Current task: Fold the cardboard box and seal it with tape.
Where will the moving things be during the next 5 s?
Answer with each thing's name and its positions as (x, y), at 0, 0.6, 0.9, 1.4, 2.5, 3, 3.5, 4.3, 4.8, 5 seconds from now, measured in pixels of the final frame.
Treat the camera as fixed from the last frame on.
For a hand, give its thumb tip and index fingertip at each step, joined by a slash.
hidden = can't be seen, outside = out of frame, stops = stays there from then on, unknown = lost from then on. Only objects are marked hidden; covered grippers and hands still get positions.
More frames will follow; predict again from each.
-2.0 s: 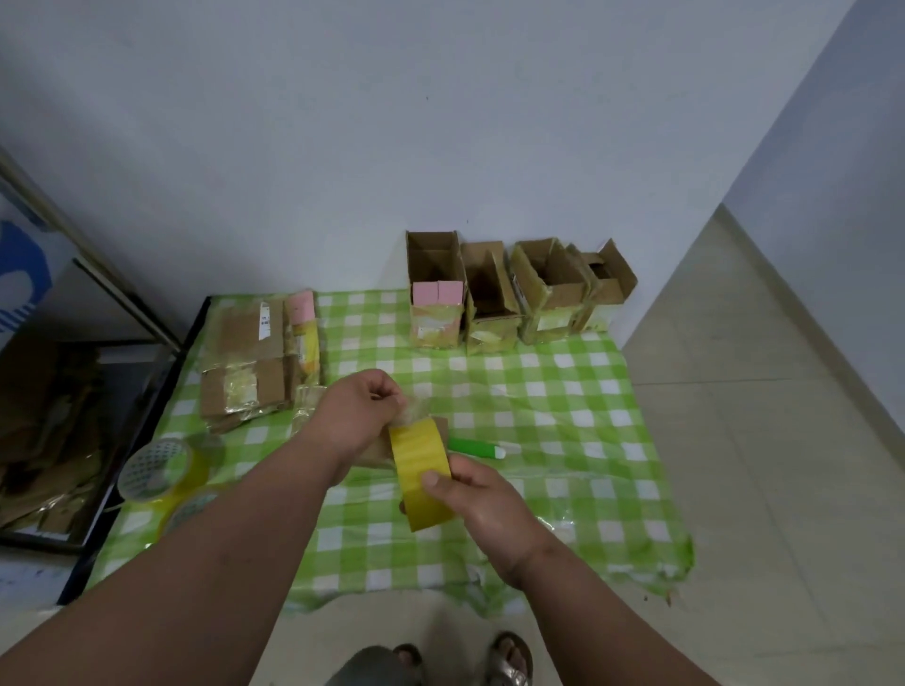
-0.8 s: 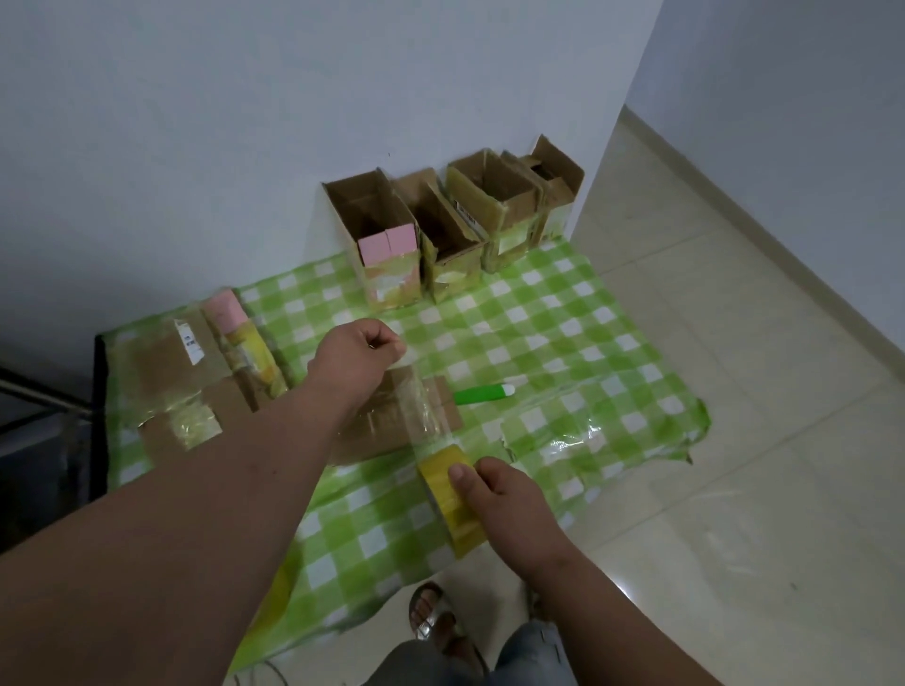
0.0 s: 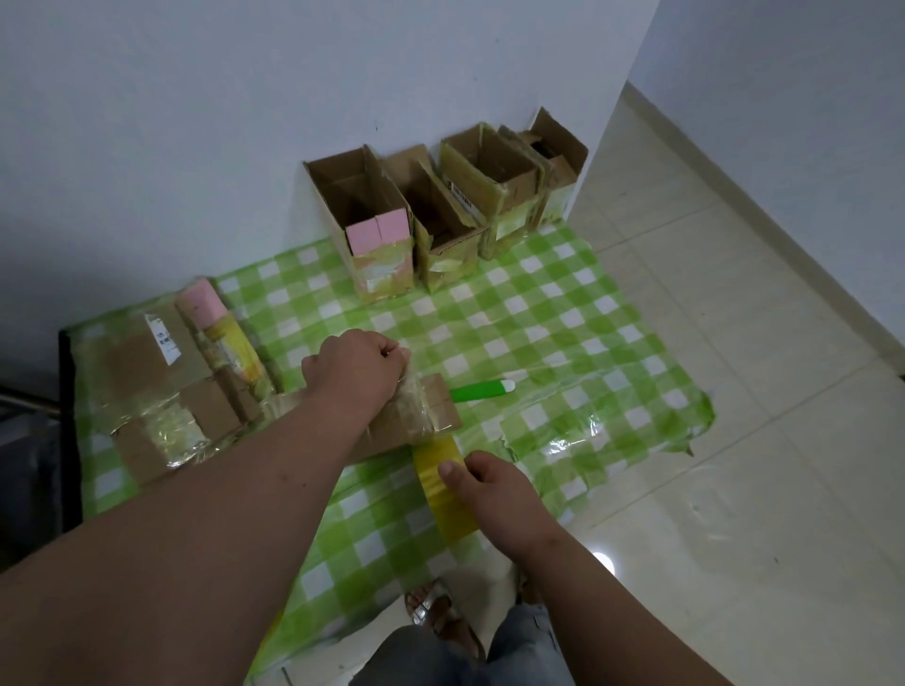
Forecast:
yellowish packing tape roll: (445, 491) (444, 484) (445, 481) (447, 476) (453, 508) (439, 500) (437, 499) (443, 499) stops
plain brown cardboard box: (382, 421) (380, 421) (365, 408) (353, 406) (354, 402) stops
green utility knife: (482, 390) (482, 390) (482, 390) (482, 390) (482, 390) (482, 390) (474, 389) (482, 374) (456, 432) (447, 433)
left hand: (404, 344)/(396, 349) (412, 358)/(414, 365) (429, 427)/(407, 337) (429, 421)/(393, 340) (418, 409)/(394, 349) (415, 458)/(395, 445) (413, 445)/(389, 431) stops
right hand: (442, 460)/(480, 487) (442, 459)/(480, 482) (441, 457)/(477, 481) (454, 472)/(451, 483) (449, 460)/(469, 499) (440, 480)/(455, 497) (491, 400)/(484, 390) (487, 386)/(481, 371) (452, 439)/(450, 429) (441, 435)/(445, 428)

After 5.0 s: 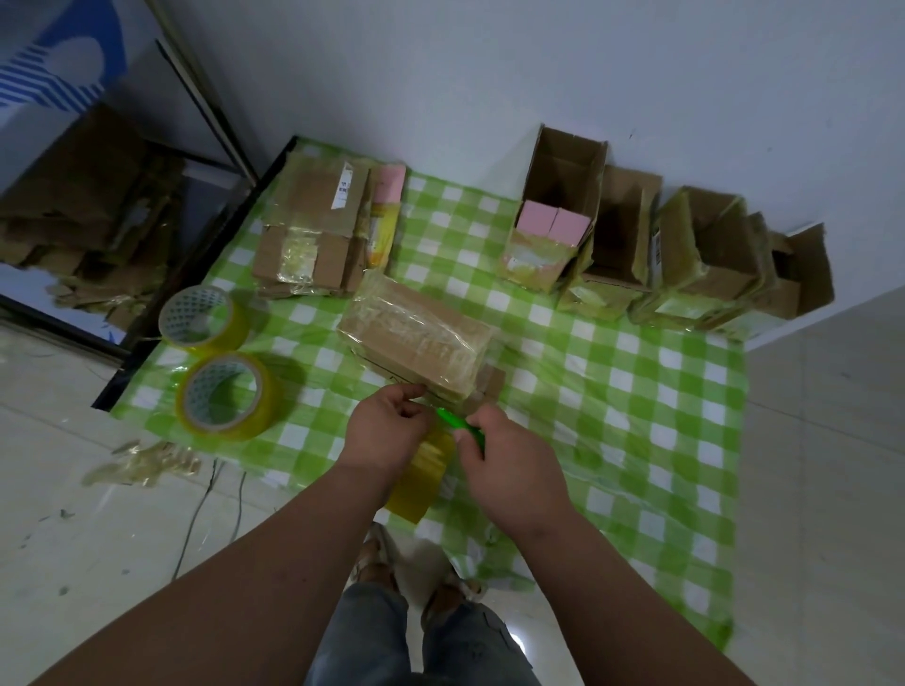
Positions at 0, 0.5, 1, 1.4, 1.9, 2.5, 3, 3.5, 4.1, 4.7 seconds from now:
yellowish packing tape roll: (420, 477) (417, 479) (417, 482) (414, 482) (412, 485) (404, 467) (384, 458) (364, 449) hidden hidden
green utility knife: (460, 426) (456, 424) (461, 422) (510, 446) (531, 464) stops
left hand: (429, 413)/(428, 388) (433, 416)/(426, 390) (431, 419)/(423, 390) (435, 422)/(400, 368) (426, 423)/(406, 377) (424, 409)/(428, 405) (417, 399)/(398, 352) (392, 384)/(394, 355) (401, 386)/(401, 354) (425, 397)/(396, 390)
right hand: (455, 424)/(465, 422) (455, 421)/(466, 415) (462, 420)/(473, 419) (509, 447)/(517, 445) (524, 366)/(528, 331) (481, 360)/(478, 333) (465, 371)/(455, 332) (473, 388)/(454, 342) (453, 390)/(457, 338) (442, 391)/(453, 349)

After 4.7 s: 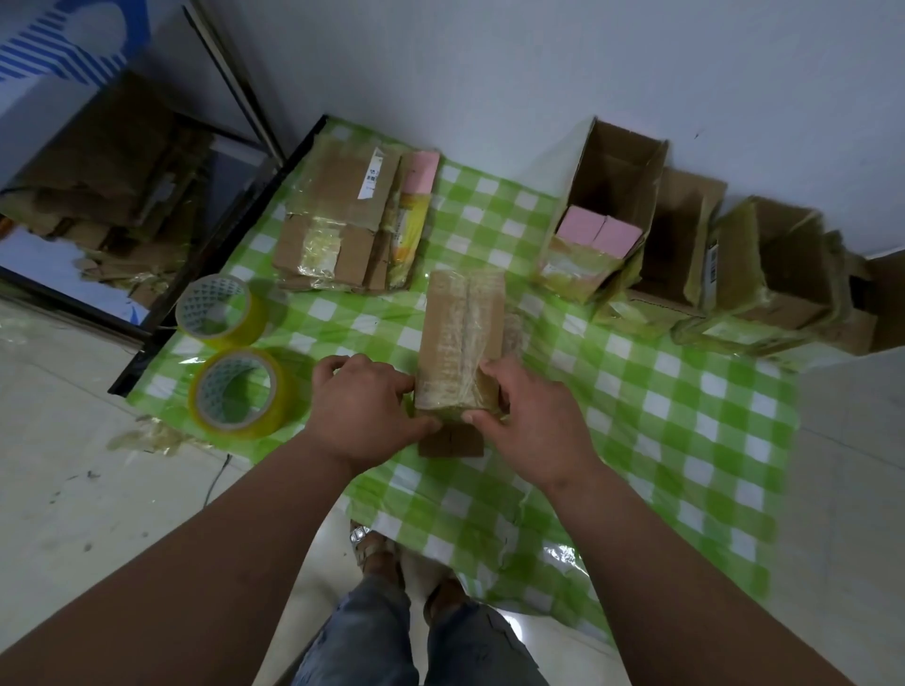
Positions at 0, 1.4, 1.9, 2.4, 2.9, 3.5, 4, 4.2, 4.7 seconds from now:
yellowish packing tape roll: hidden hidden hidden (359, 450) (354, 468) (322, 477) (315, 475) (320, 468) (329, 438)
left hand: (445, 414)/(415, 402) (424, 404)/(413, 393) (435, 410)/(415, 367) (348, 419)/(351, 378) (349, 431)/(346, 388) (323, 423)/(327, 408) (312, 413)/(319, 424) (320, 411)/(321, 418) (326, 410)/(341, 409)
right hand: (463, 410)/(478, 364) (477, 407)/(480, 356) (471, 411)/(479, 351) (397, 454)/(409, 470) (354, 447)/(374, 412) (320, 434)/(331, 430) (320, 420)/(324, 426) (317, 425)/(331, 413) (317, 450)/(323, 395)

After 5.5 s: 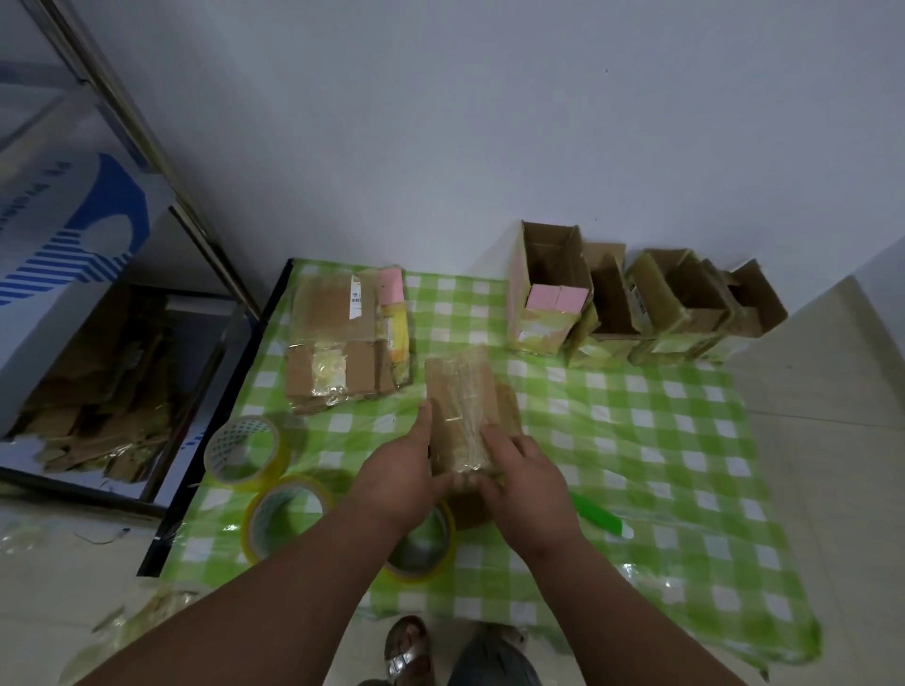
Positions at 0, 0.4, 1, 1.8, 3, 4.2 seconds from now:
plain brown cardboard box: (462, 417) (480, 416) (477, 417) (482, 429) (475, 369) (482, 272)
left hand: (466, 475)/(422, 394) (484, 472)/(451, 396) (481, 439)/(451, 398) (458, 407)/(447, 365) (439, 357)/(433, 356) (441, 303)/(450, 301)
right hand: (473, 472)/(482, 417) (498, 461)/(491, 410) (513, 419)/(518, 396) (488, 353)/(485, 353) (512, 406)/(502, 359) (503, 310)/(499, 310)

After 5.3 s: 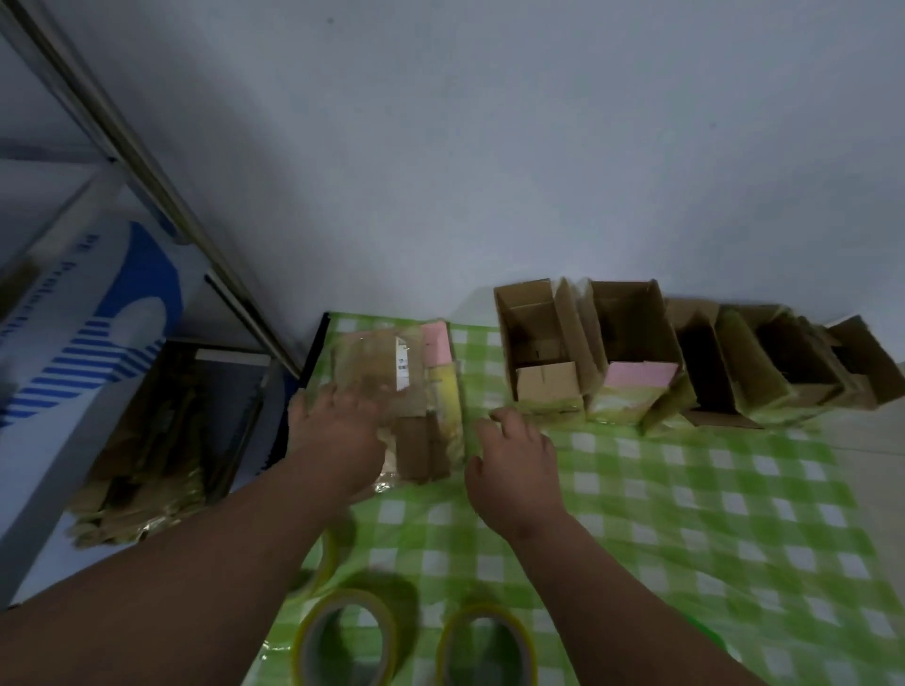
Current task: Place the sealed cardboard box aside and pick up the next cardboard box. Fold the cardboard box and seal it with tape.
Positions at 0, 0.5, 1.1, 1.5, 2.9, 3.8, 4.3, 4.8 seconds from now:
cardboard box with white label: (382, 399) (378, 401) (379, 399) (435, 449) (503, 532) (484, 522) (490, 512) (492, 502)
left hand: (382, 432)/(384, 378) (364, 447)/(350, 401) (335, 425)/(337, 398) (370, 502)/(383, 463) (437, 497)/(424, 525) (437, 497)/(424, 506) (433, 486)/(439, 496) (442, 515)/(452, 495)
right hand: (473, 457)/(474, 423) (398, 458)/(421, 442) (404, 421)/(409, 400) (490, 489)/(481, 461) (542, 551)/(560, 530) (528, 554)/(542, 524) (531, 538)/(545, 506) (530, 521)/(544, 485)

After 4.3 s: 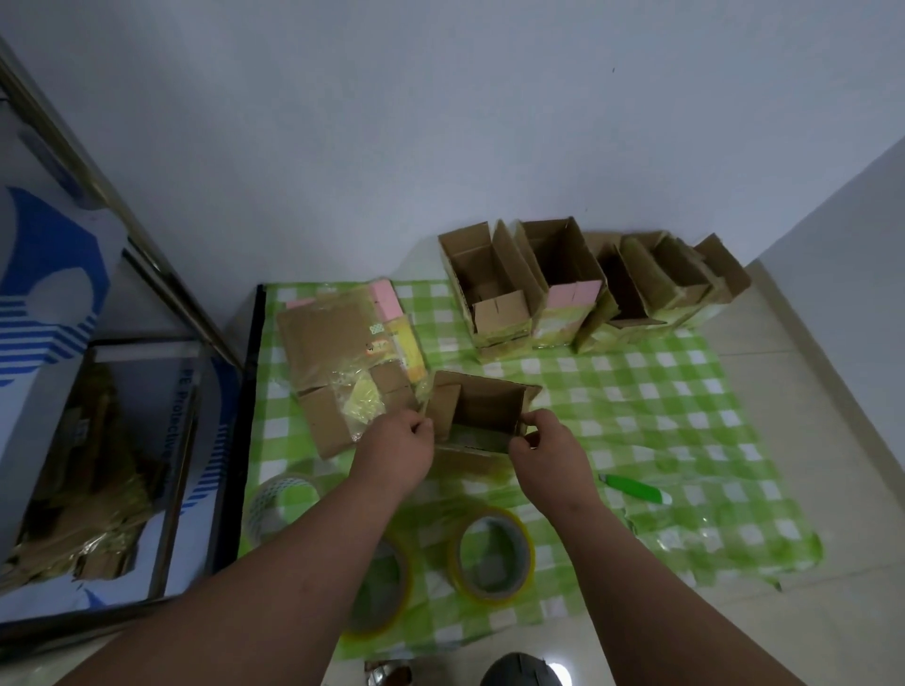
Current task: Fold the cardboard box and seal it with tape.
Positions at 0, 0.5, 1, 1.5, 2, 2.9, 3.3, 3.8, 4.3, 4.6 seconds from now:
cardboard box with white label: (478, 424) (478, 416) (498, 417) (505, 429) (507, 442) (507, 489) (506, 494) (513, 493) (521, 510) (519, 515)
left hand: (423, 414)/(427, 425) (435, 437)/(439, 421) (464, 440)/(452, 417) (458, 426)/(445, 354) (487, 436)/(452, 374) (475, 479)/(461, 432) (469, 471)/(467, 422) (460, 473)/(477, 436) (453, 492)/(464, 445) (419, 502)/(441, 478)
right hand: (516, 437)/(521, 413) (512, 424)/(516, 396) (525, 430)/(519, 405) (524, 429)/(529, 366) (530, 421)/(513, 393) (523, 478)/(535, 422) (533, 474)/(522, 436) (536, 476)/(520, 452) (480, 626)/(482, 576) (503, 600)/(495, 576)

